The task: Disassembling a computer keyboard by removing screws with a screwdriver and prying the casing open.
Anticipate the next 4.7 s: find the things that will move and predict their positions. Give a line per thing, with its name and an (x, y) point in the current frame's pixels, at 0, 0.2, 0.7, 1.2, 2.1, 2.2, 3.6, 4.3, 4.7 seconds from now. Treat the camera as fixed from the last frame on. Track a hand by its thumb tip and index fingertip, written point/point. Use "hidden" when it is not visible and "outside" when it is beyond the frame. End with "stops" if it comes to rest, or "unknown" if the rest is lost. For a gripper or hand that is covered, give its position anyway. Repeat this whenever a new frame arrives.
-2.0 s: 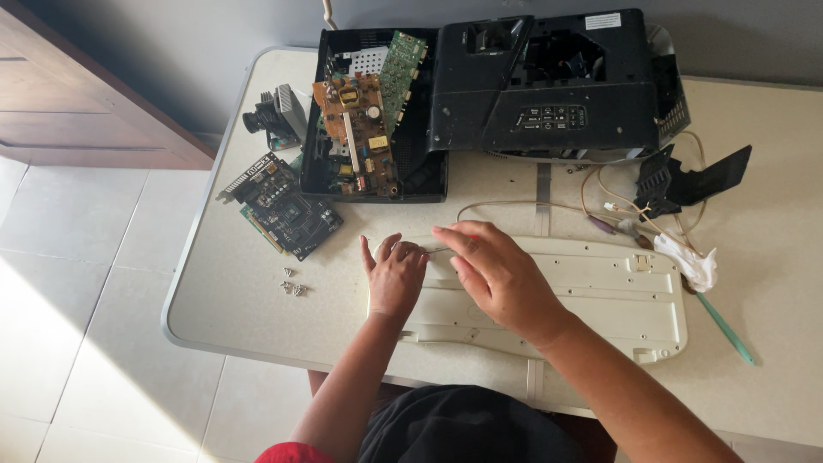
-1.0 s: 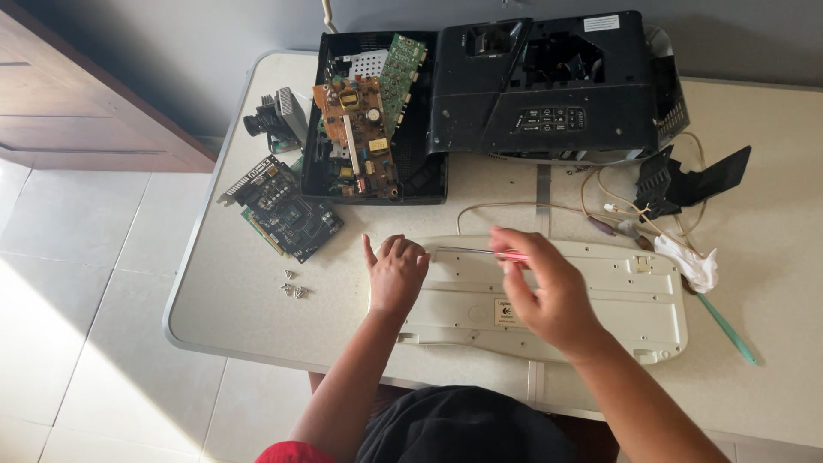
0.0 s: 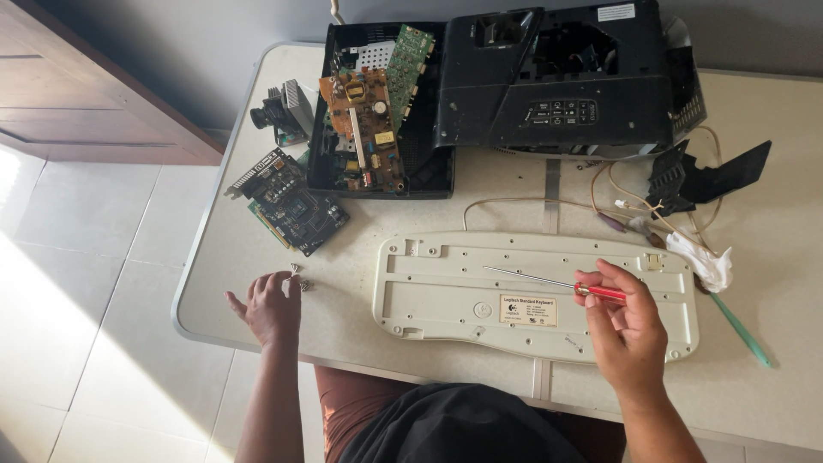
red-handled screwdriver: (566, 284) (569, 284) (552, 279) (422, 230) (388, 231) (389, 231) (378, 227) stops
left hand: (296, 277)/(291, 276) (300, 274)/(296, 273) (381, 266)/(386, 251) (385, 285)/(391, 265) (387, 247)/(387, 234) (388, 247)/(386, 235) (384, 241)/(378, 239) (391, 239)/(385, 243) (392, 239)/(383, 232)
right hand: (592, 298)/(599, 266) (596, 298)/(605, 266) (581, 283)/(593, 257) (411, 239)/(407, 210) (381, 239)/(373, 214) (380, 239)/(371, 214) (366, 236)/(373, 216) (367, 236)/(386, 215) (372, 237)/(376, 219)

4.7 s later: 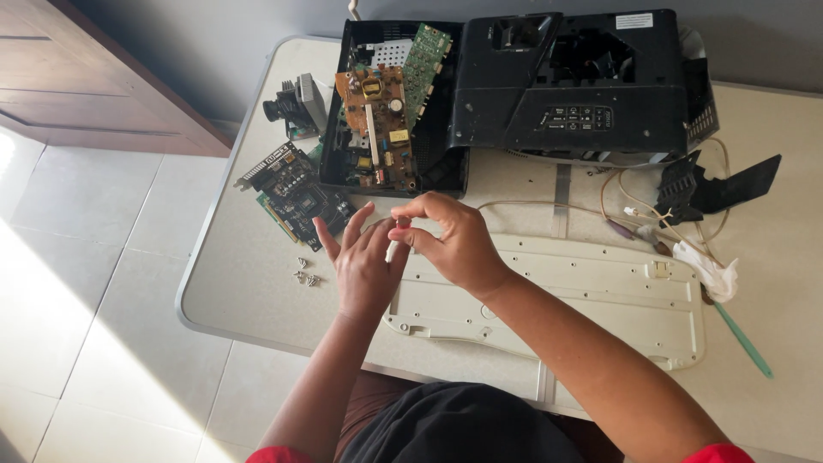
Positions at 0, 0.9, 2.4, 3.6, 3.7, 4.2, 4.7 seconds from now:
left hand: (406, 235)/(397, 228) (403, 234)/(392, 225) (400, 242)/(386, 242) (404, 231)/(398, 214) stops
right hand: (390, 233)/(395, 214) (392, 233)/(401, 218) (387, 241)/(376, 233) (401, 226)/(405, 204) stops

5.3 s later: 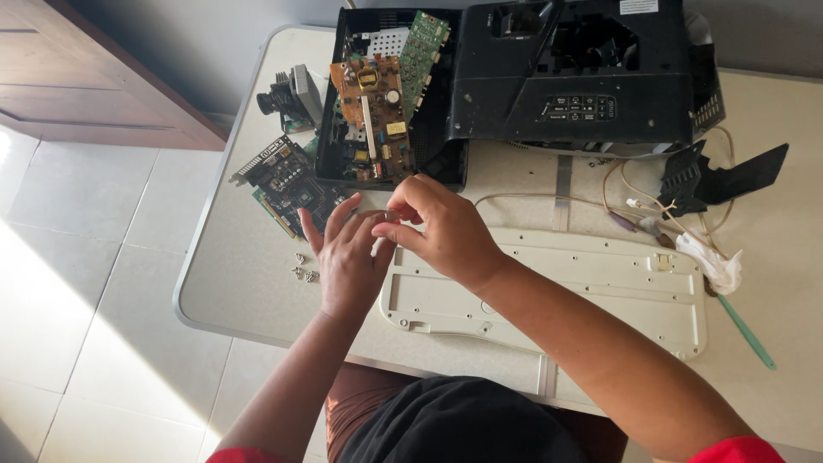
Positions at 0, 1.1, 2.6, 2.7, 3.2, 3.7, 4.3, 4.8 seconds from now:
right hand: (381, 227)/(393, 210) (381, 225)/(392, 209) (382, 226)/(389, 212) (382, 225)/(384, 217) (378, 239)/(379, 213) (378, 227)/(378, 222) (382, 228)/(390, 206) (384, 233)/(379, 220)

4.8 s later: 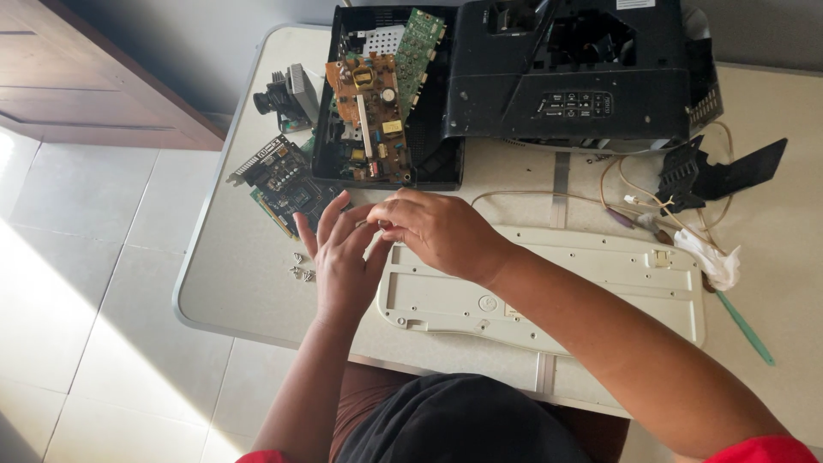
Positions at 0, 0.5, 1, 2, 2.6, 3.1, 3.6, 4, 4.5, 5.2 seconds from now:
red-handled screwdriver: (387, 228) (387, 225) (390, 223) hidden (396, 241) (472, 264) (597, 316) (622, 315) (683, 316) (674, 306)
small silver screw: hidden hidden hidden hidden hidden (398, 247) (296, 258) hidden hidden hidden
left hand: (391, 235)/(382, 231) (391, 236)/(375, 228) (385, 236)/(380, 220) (393, 243)/(381, 227) (397, 250)/(392, 241) (393, 241)/(390, 238) (293, 263)/(293, 262) (298, 262)/(296, 258) (381, 289)/(377, 269) (381, 273)/(382, 271)
right hand: (378, 233)/(373, 220) (376, 230)/(360, 206) (378, 240)/(356, 217) (392, 236)/(351, 217) (411, 242)/(387, 237) (507, 280)/(501, 258) (664, 325)/(665, 313) (679, 332)/(679, 323) (729, 354)/(726, 352) (699, 348)/(705, 335)

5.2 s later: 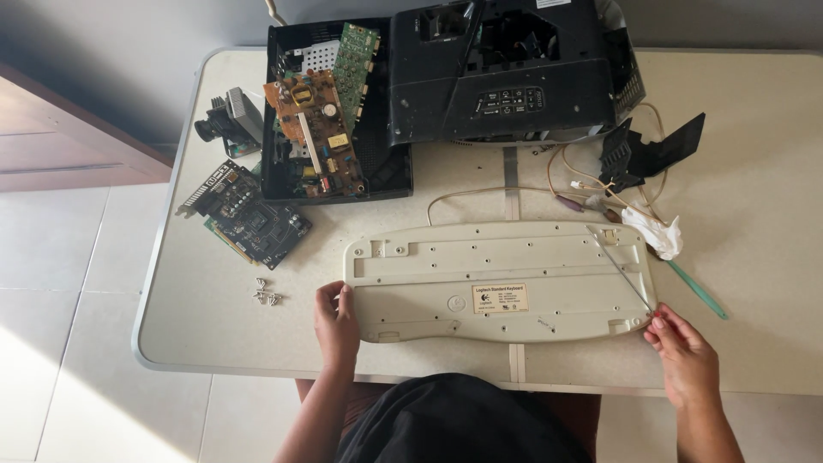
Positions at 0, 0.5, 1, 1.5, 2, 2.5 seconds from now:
red-handled screwdriver: (629, 283) (632, 280) (646, 276) (664, 264) (568, 339) (631, 369)
beige keyboard back cover: (499, 283) (498, 282) (504, 278) (531, 257) (579, 286) (612, 298)
left hand: (344, 290)/(345, 287) (338, 281)/(358, 292) (340, 271)/(357, 280) (343, 239)/(360, 246) (376, 249)/(393, 264) (375, 260)/(407, 283)
right hand: (655, 320)/(660, 307) (663, 319)/(663, 305) (678, 317)/(677, 304) (702, 318)/(709, 295) (637, 362)/(611, 318) (715, 363)/(679, 332)

